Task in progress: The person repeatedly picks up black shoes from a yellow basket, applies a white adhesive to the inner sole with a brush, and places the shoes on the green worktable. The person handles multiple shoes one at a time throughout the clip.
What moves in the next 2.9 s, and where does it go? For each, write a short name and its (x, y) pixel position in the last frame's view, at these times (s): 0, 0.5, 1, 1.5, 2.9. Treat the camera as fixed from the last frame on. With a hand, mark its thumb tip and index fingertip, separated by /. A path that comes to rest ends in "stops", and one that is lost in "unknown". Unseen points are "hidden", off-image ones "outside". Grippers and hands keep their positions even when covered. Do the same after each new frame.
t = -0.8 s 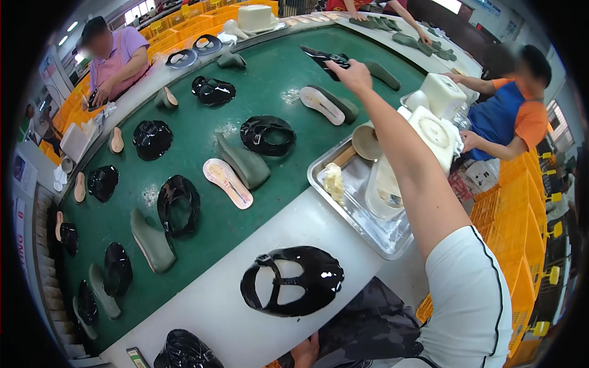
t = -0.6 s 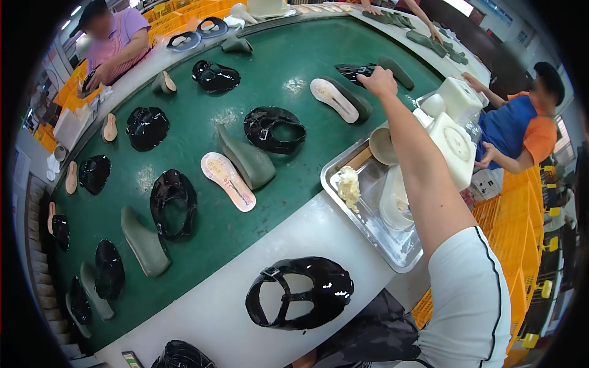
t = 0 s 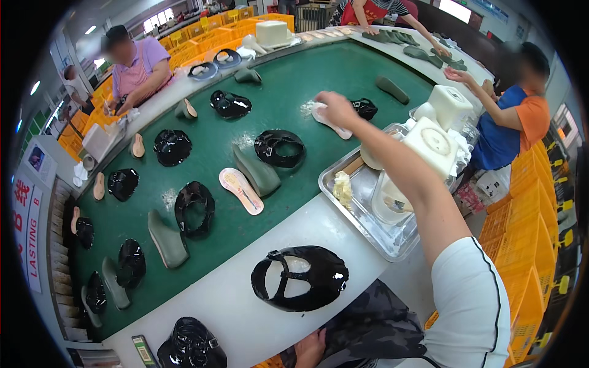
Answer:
glossy black T-strap shoe upper: (301, 278) (301, 278) (301, 278) (301, 278) (324, 259)
left hand: (323, 329)/(315, 323) (342, 330)/(340, 326) (329, 326)/(332, 328) (316, 326)/(319, 331) (303, 332)/(298, 326)
right hand: (322, 110)/(318, 101) (345, 346)/(327, 328) (341, 339)/(327, 323) (353, 315)/(341, 307) (365, 252)/(366, 257)

